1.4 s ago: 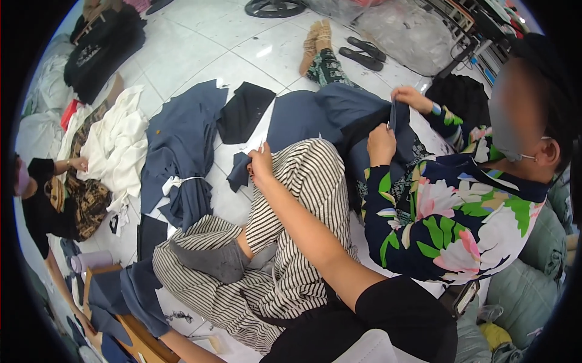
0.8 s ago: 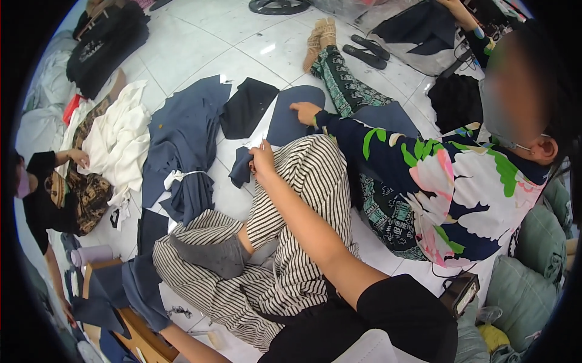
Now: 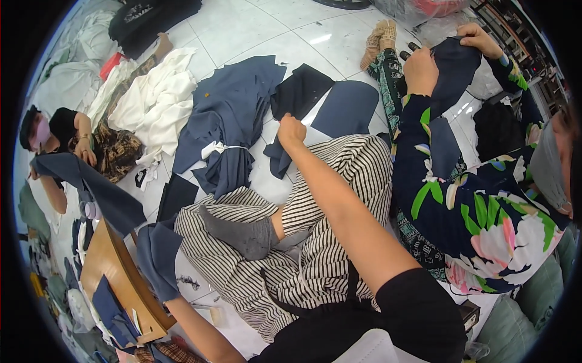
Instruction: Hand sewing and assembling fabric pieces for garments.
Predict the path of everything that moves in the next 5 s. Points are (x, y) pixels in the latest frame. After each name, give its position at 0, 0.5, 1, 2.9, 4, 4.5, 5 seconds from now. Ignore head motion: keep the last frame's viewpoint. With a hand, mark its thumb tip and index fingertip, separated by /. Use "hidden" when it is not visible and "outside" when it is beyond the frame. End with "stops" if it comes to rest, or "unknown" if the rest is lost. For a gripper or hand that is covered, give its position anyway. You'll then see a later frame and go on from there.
long blue-grey fabric panel: (158, 259) (158, 265) (155, 259) (235, 264) (224, 255) (259, 289) (237, 277)
small blue-grey fabric piece: (277, 157) (292, 121) (304, 124) (276, 180) (311, 200) (335, 217) hidden
small thread snips: (299, 107) (300, 83) (318, 97) hidden (298, 179) (287, 191) (276, 202)
left hand: (160, 249)/(147, 235) (162, 254)/(149, 241) (159, 247)/(149, 234) (227, 299)/(229, 283) (148, 330)/(154, 322) (198, 310)/(202, 306) (255, 265)/(229, 237)
right hand: (282, 125)/(288, 118) (303, 88)/(307, 91) (312, 102)/(328, 96) (269, 164)/(269, 163) (285, 196)/(289, 195) (307, 204)/(310, 200) (261, 258)/(240, 255)

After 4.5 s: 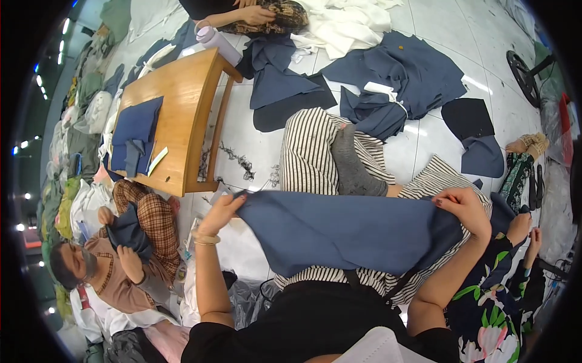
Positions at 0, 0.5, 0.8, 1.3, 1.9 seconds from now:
long blue-grey fabric panel: (336, 231) (355, 212) (371, 214) (362, 207) (364, 203)
small thread snips: (445, 187) (433, 187) (426, 187) (460, 135) (448, 122)
left hand: (245, 197)/(248, 196) (362, 212)/(372, 174) (349, 190)/(349, 189) (337, 178)/(330, 196) (348, 188)/(348, 183)
right hand: (440, 207)/(441, 206) (402, 218)/(390, 200) (422, 195)/(416, 186) (458, 144)/(459, 139) (439, 131)/(438, 122)

